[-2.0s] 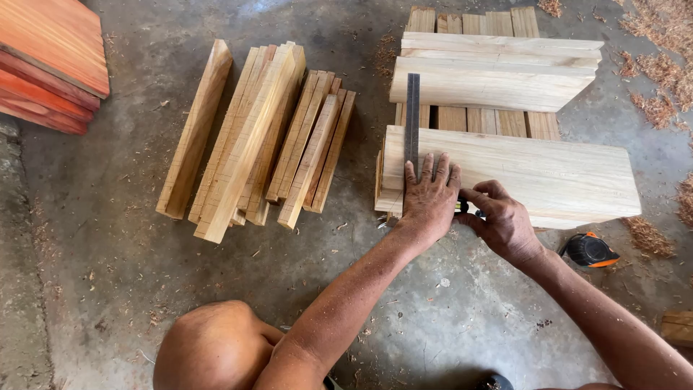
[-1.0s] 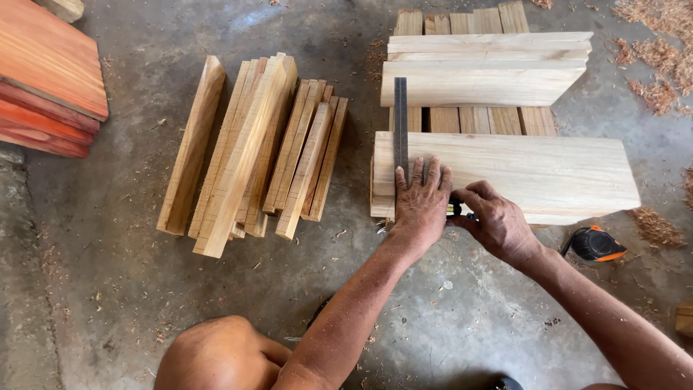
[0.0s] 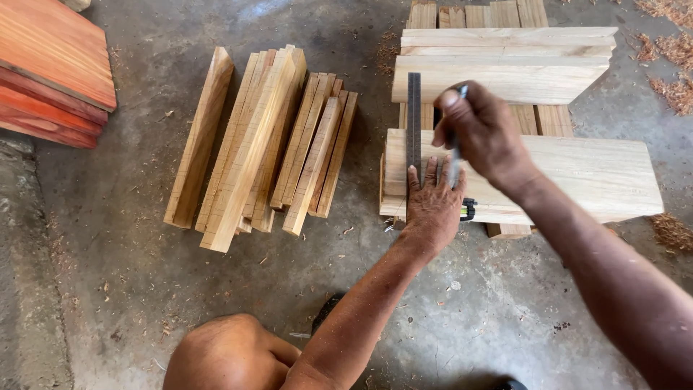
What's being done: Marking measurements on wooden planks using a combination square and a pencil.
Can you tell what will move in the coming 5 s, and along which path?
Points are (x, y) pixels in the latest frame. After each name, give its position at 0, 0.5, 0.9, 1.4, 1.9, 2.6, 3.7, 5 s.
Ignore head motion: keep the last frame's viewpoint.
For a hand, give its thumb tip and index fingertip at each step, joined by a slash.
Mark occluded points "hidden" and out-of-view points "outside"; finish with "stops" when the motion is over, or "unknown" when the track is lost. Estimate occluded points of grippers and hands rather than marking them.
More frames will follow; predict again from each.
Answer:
combination square: (414, 155) (412, 109) (410, 110) (410, 112) (412, 164) (414, 159) stops
light blue pencil: (456, 146) (402, 153) (401, 154) (400, 156) (402, 131) (415, 91) (400, 92) (487, 214)
left hand: (449, 209)/(461, 166) (447, 202)/(450, 172) (449, 197)/(454, 167) (451, 204)/(450, 176) (457, 207)/(457, 169) (455, 206)/(457, 170) (453, 203)/(454, 165) (463, 211)/(468, 169)
right hand: (452, 97)/(439, 110) (389, 156)/(404, 144) (389, 157)/(402, 146) (388, 158)/(400, 147) (388, 129)/(402, 122) (402, 89)/(414, 88) (387, 91)/(399, 88) (474, 220)/(475, 193)

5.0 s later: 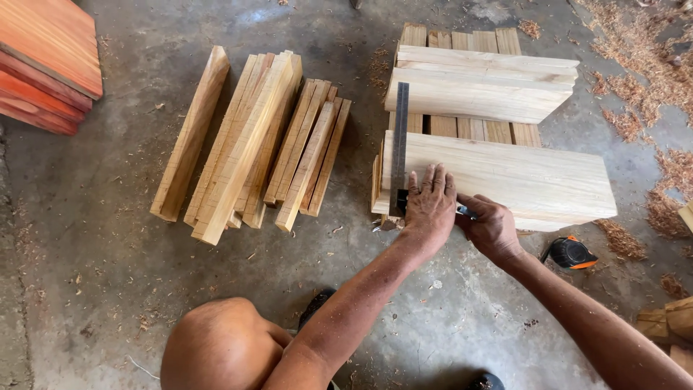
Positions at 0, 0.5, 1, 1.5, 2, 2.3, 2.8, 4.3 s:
combination square: (400, 157) (393, 159) (392, 160) (394, 160) (395, 160) (395, 161) (395, 160) (395, 126)
light blue pencil: (463, 210) (466, 213) (464, 211) (467, 211) (468, 211) (468, 210) (469, 210) (388, 157)
left hand: (443, 208)/(449, 172) (438, 205)/(448, 169) (443, 205)/(450, 168) (442, 212)/(454, 174) (442, 209)/(454, 174) (444, 208)/(456, 175) (442, 206)/(455, 174) (439, 221)/(452, 189)
right hand: (452, 216)/(454, 192) (449, 219)/(450, 194) (448, 220)/(447, 195) (450, 219)/(449, 198) (451, 219)/(449, 198) (451, 218)/(448, 197) (452, 218)/(449, 199) (380, 154)/(387, 152)

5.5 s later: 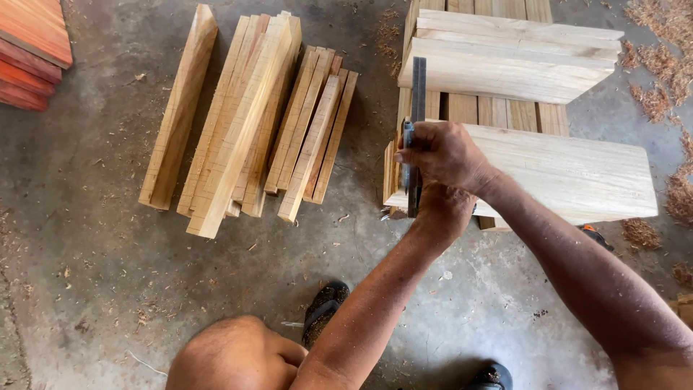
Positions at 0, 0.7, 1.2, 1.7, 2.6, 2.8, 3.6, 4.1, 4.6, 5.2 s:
combination square: (418, 113) (418, 148) (553, 144) outside outside (628, 177) (596, 175) (592, 170) (601, 170) (603, 171)
light blue pencil: (406, 152) (469, 62) (675, 210) outside outside (623, 268) (599, 259) (585, 250) stops
left hand: (466, 193)/(477, 173) (459, 200)/(487, 166) (582, 184)/(572, 155) outside (624, 201)/(607, 175) (592, 208)/(579, 177) (559, 241)/(589, 209) (555, 235)/(586, 201) (559, 227)/(588, 197) (562, 226)/(587, 196)
right hand: (397, 157)/(407, 150) (458, 61)/(460, 58) (653, 180)/(643, 183) outside outside (625, 247)/(616, 233) (593, 238)/(585, 224) (583, 232)/(571, 220) (594, 231)/(586, 211) (596, 228)/(586, 209)

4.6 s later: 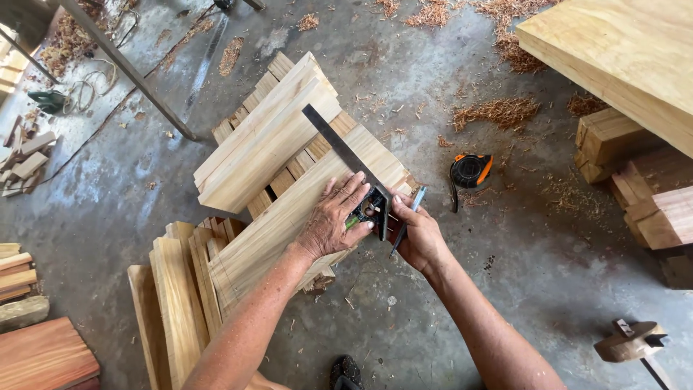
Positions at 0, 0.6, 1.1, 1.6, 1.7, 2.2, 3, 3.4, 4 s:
light blue pencil: (409, 219) (408, 217) (409, 215) (450, 154) (396, 147) (359, 138) (435, 180) (410, 198) (420, 183)
left hand: (368, 226)/(366, 185) (369, 224)/(365, 185) (365, 224)/(365, 184) (371, 235)/(369, 193) (374, 237)/(371, 193) (374, 237)/(374, 193) (370, 234)/(372, 191) (376, 232)/(373, 189) (380, 219)/(378, 194)
right hand: (398, 201)/(385, 188) (398, 197)/(382, 189) (396, 198)/(382, 187) (432, 133)/(423, 150) (372, 147)/(374, 144) (353, 147)/(347, 139) (419, 179)/(421, 191) (396, 199)/(390, 204) (406, 189)/(398, 179)

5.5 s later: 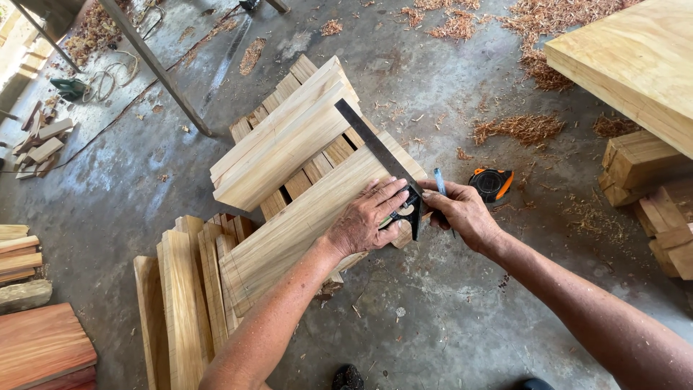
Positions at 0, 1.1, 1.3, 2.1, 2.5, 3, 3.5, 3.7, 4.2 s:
combination square: (384, 158) (383, 162) (384, 162) (377, 166) (377, 201) (376, 296) stops
light blue pencil: (442, 191) (394, 133) (397, 132) (478, 212) (444, 236) (461, 286) (456, 284) stops
left hand: (397, 225)/(405, 193) (402, 232)/(407, 200) (402, 233)/(406, 199) (394, 231)/(400, 201) (399, 275)/(405, 249) (250, 289)/(287, 286) (275, 285)/(302, 292) (278, 286)/(305, 292) (304, 297)/(307, 294)
right hand: (428, 195)/(417, 187) (387, 142)/(379, 134) (391, 145)/(381, 135) (455, 216)/(466, 226) (420, 231)/(412, 231) (436, 299)/(431, 290) stops

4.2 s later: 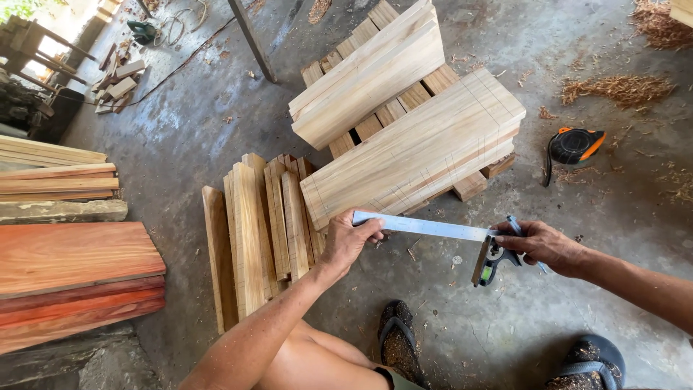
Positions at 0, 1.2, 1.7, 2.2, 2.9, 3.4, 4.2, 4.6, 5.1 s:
combination square: (444, 230) (445, 235) (442, 237) (466, 255) (510, 297) (522, 303) (521, 299) (526, 304) (538, 307)
light blue pencil: (520, 233) (518, 233) (517, 234) (534, 250) (564, 281) (569, 288) (567, 283) (569, 287) (589, 298)
pale wide wooden plank: (414, 144) (414, 144) (414, 144) (414, 144) (378, 173) (375, 173) (374, 165) (399, 166) (455, 250)
left hand: (379, 220)/(380, 218) (380, 231)/(368, 233) (374, 233)/(368, 234) (336, 227)/(332, 197) (416, 185)/(391, 129) (426, 189)/(397, 127) (411, 181)/(391, 115) (413, 200)/(427, 130) (481, 277)/(475, 215)
right hand: (498, 240)/(490, 237) (498, 242)/(495, 234) (499, 243)/(491, 236) (519, 265)/(514, 260) (549, 293)/(552, 283) (563, 301)/(564, 291) (570, 295)/(572, 296) (570, 301)/(572, 294) (586, 313)/(591, 310)

